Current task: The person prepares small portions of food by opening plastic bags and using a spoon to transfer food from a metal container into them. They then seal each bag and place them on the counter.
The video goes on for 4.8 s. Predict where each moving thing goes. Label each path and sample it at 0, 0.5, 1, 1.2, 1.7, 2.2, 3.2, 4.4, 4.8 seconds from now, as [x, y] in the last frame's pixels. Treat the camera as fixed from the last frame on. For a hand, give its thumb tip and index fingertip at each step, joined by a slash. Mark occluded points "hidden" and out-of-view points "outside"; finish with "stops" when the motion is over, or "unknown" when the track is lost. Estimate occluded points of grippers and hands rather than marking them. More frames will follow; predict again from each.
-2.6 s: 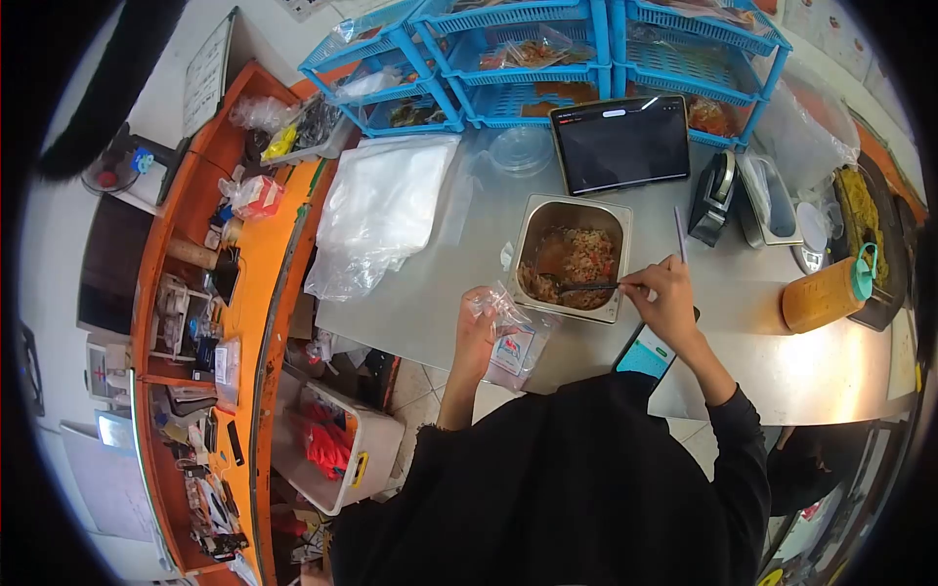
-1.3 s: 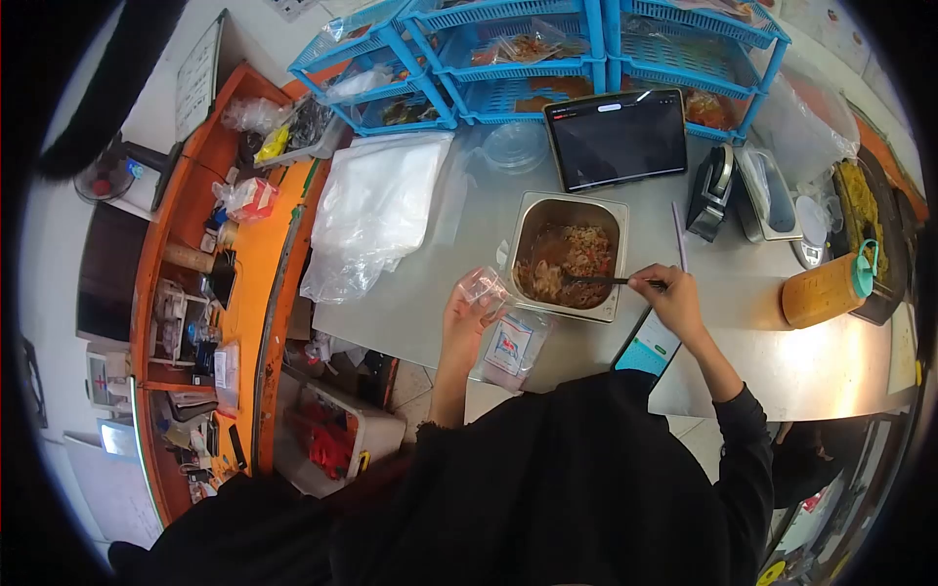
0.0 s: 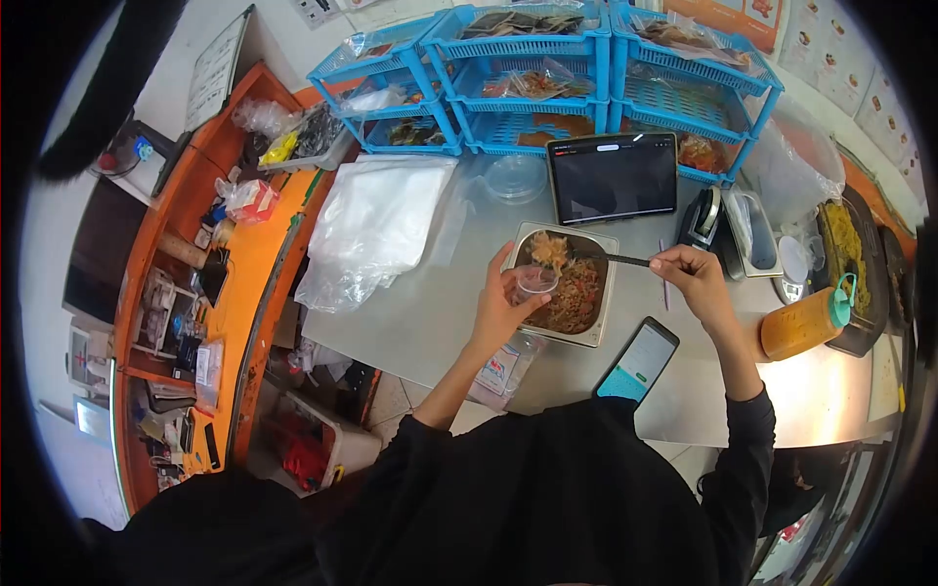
black long-handled spoon: [598, 256] [594, 270] [567, 271] [568, 269] [569, 273] [580, 261] [589, 263] stops
small clear zip bag: [533, 283] [533, 293] [534, 296] [534, 292] [529, 291] [522, 284] [541, 302] [544, 335] [531, 304]
left hand: [548, 299]/[509, 243] [541, 312]/[513, 245] [517, 292]/[546, 272] [517, 293]/[535, 268] [544, 307]/[532, 263] [529, 302]/[516, 259] [530, 308]/[535, 279] [551, 336]/[547, 332] [505, 294]/[512, 289]
right hand: [654, 263]/[653, 266] [637, 256]/[638, 253] [613, 254]/[601, 247] [621, 256]/[604, 249] [628, 275]/[620, 261] [651, 265]/[644, 257] [561, 297]/[561, 298] [540, 313]/[550, 306] [564, 299]/[551, 279]

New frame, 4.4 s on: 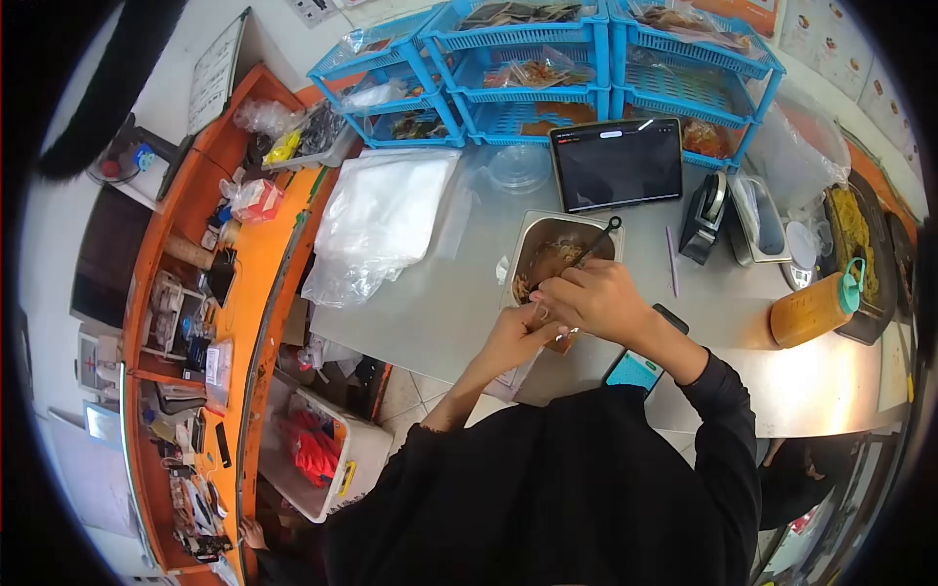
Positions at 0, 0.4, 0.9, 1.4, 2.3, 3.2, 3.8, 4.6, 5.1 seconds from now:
small clear zip bag: [551, 324] [536, 292] [539, 319] [543, 317] [501, 213] hidden hidden hidden hidden
labelled packet of zip bags: [509, 378] [509, 378] [509, 378] [509, 378] [509, 378] [524, 345] [563, 363] [538, 366] [527, 355]
left hand: [558, 325]/[554, 321] [510, 282]/[517, 277] [520, 312]/[521, 309] [530, 308]/[527, 303] [492, 176]/[487, 181] [545, 360]/[511, 322] [578, 381]/[568, 338] [552, 383]/[546, 337] [548, 376]/[534, 329]
right hand: [546, 301]/[556, 294] [570, 286]/[556, 265] [564, 310]/[553, 246] [558, 311]/[558, 238] [616, 278]/[639, 221] [573, 356]/[573, 341] [578, 363]/[578, 357] [568, 371]/[583, 372] [587, 362]/[610, 367]

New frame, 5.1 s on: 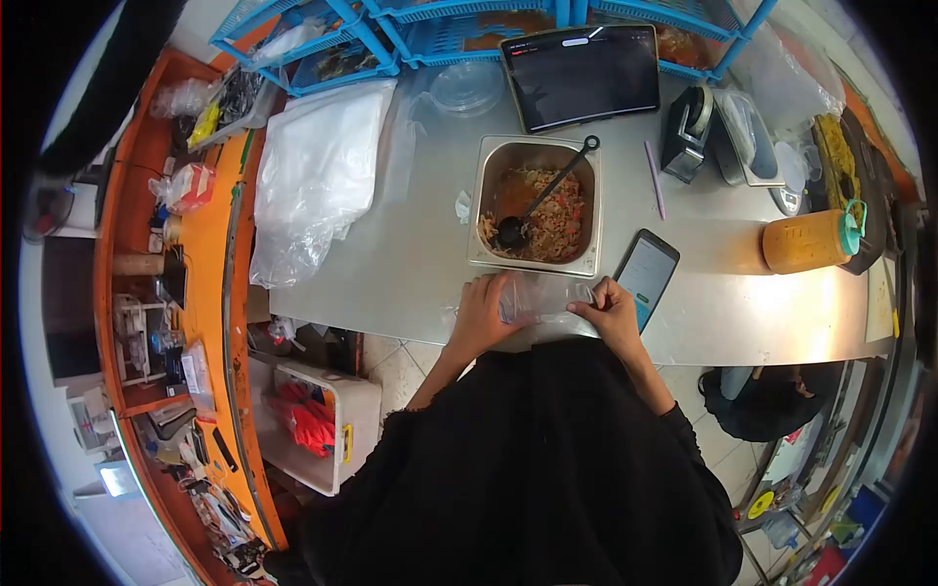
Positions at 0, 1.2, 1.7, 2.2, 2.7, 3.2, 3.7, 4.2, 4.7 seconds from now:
small clear zip bag: hidden [585, 311] [598, 319] [589, 306] [583, 307] [571, 306] [578, 329] [560, 314] [536, 284]
labelled packet of zip bags: [506, 302] [472, 319] stops
bunch of empty clear zip bags: [551, 296] [539, 290] [531, 291] stops
left hand: [532, 321]/[509, 272] [572, 315]/[575, 296] [588, 331]/[590, 315] [577, 317]/[573, 305] [578, 305]/[577, 296] [565, 290]/[556, 308] [560, 328]/[569, 338] [539, 323]/[542, 273] [524, 289]/[521, 284]
right hand: [574, 305]/[601, 308] [609, 296]/[636, 302] [604, 301]/[628, 301] [591, 322]/[597, 323] [588, 316]/[600, 322] [583, 302]/[585, 301] [598, 324]/[593, 319] [588, 344]/[558, 271] [561, 289]/[556, 288]

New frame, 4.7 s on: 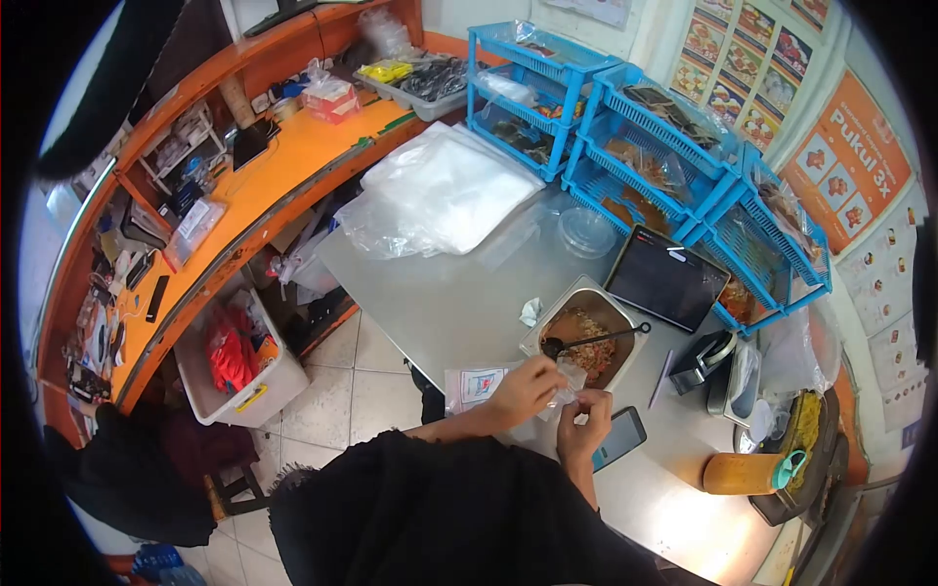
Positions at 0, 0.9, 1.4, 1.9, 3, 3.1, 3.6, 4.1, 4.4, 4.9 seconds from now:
black long-handled spoon: [595, 338] [595, 338] [595, 338] [595, 338] [615, 326] [613, 329] [589, 349] [585, 363] [591, 363] [591, 368]
small clear zip bag: [564, 388] [571, 392] [595, 400] [575, 406] [522, 305] [527, 303] [536, 307] [538, 318] [536, 322] [510, 311]
left hand: [554, 387]/[558, 381] [550, 397]/[567, 391] [571, 415]/[598, 384] [570, 416]/[597, 390] [541, 317]/[511, 278] [546, 314]/[517, 276] [555, 317]/[531, 280] [556, 327]/[535, 291] [554, 331]/[533, 295] [529, 322]/[505, 285]
right hand: [574, 403]/[575, 399] [579, 398]/[584, 396] [590, 400]/[607, 388] [537, 426]/[557, 407] [631, 336]/[629, 321] [630, 341]/[627, 323] [613, 358]/[606, 343] [605, 365]/[605, 360] [614, 369]/[614, 365] [621, 378]/[623, 373]

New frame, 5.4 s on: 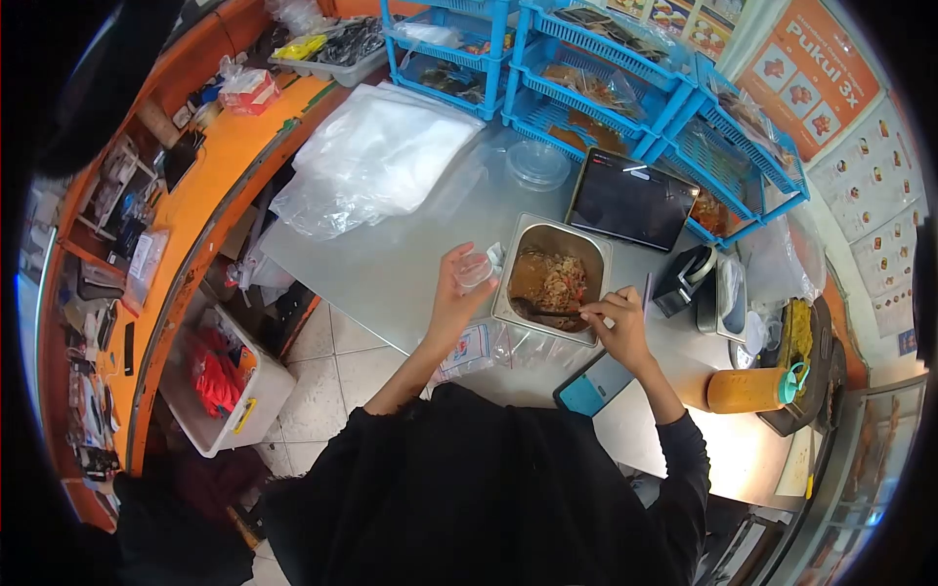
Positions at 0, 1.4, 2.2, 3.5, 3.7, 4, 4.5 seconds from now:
black long-handled spoon: [560, 312] [565, 315] [622, 280] [611, 272] [610, 269] [619, 236] [618, 291]
small clear zip bag: [473, 270] [467, 271] [526, 268] [547, 273] [540, 264] [526, 251] [531, 257]
left hand: [495, 282]/[470, 245] [471, 274]/[468, 256] [530, 287]/[525, 241] [553, 298]/[559, 253] [550, 288]/[548, 236] [532, 277]/[522, 224] [536, 272]/[541, 232]
right hand: [587, 319]/[586, 312] [598, 327]/[599, 323] [661, 299]/[657, 299] [670, 291]/[653, 275] [673, 295]/[658, 275] [679, 264]/[675, 251] [560, 269]/[552, 260]

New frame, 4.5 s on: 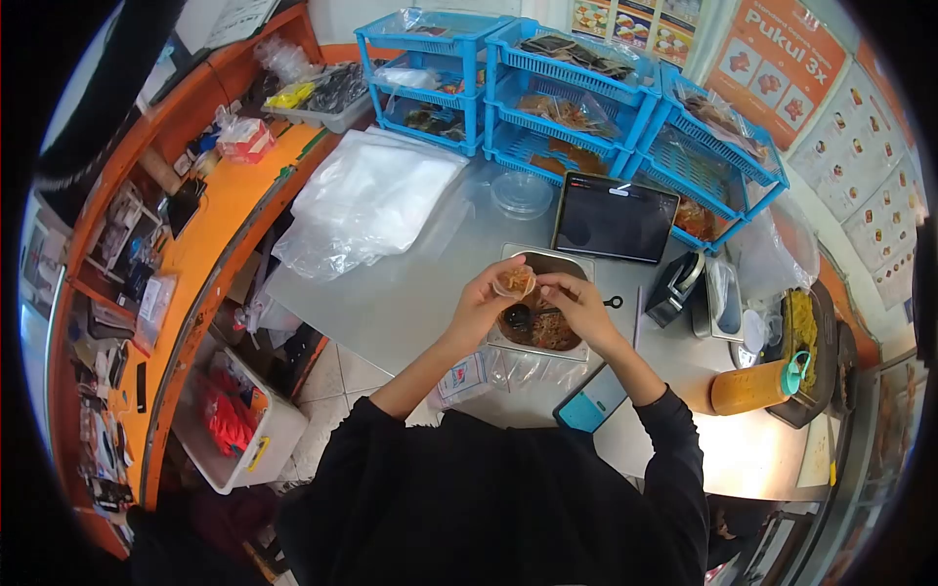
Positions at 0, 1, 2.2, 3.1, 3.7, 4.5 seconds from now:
small clear zip bag: [513, 283] [528, 295] [528, 314] [539, 329] [542, 343] [524, 333]
left hand: [518, 296]/[520, 258] [505, 294]/[517, 277] [511, 307]/[518, 277] [538, 337]/[547, 305] [545, 352]/[549, 348] [502, 318]/[502, 316]
right hand: [541, 291]/[533, 284] [548, 295]/[543, 291] [539, 314]/[532, 310] [562, 313]/[568, 308] [542, 302]/[549, 295] [548, 337]/[573, 255]

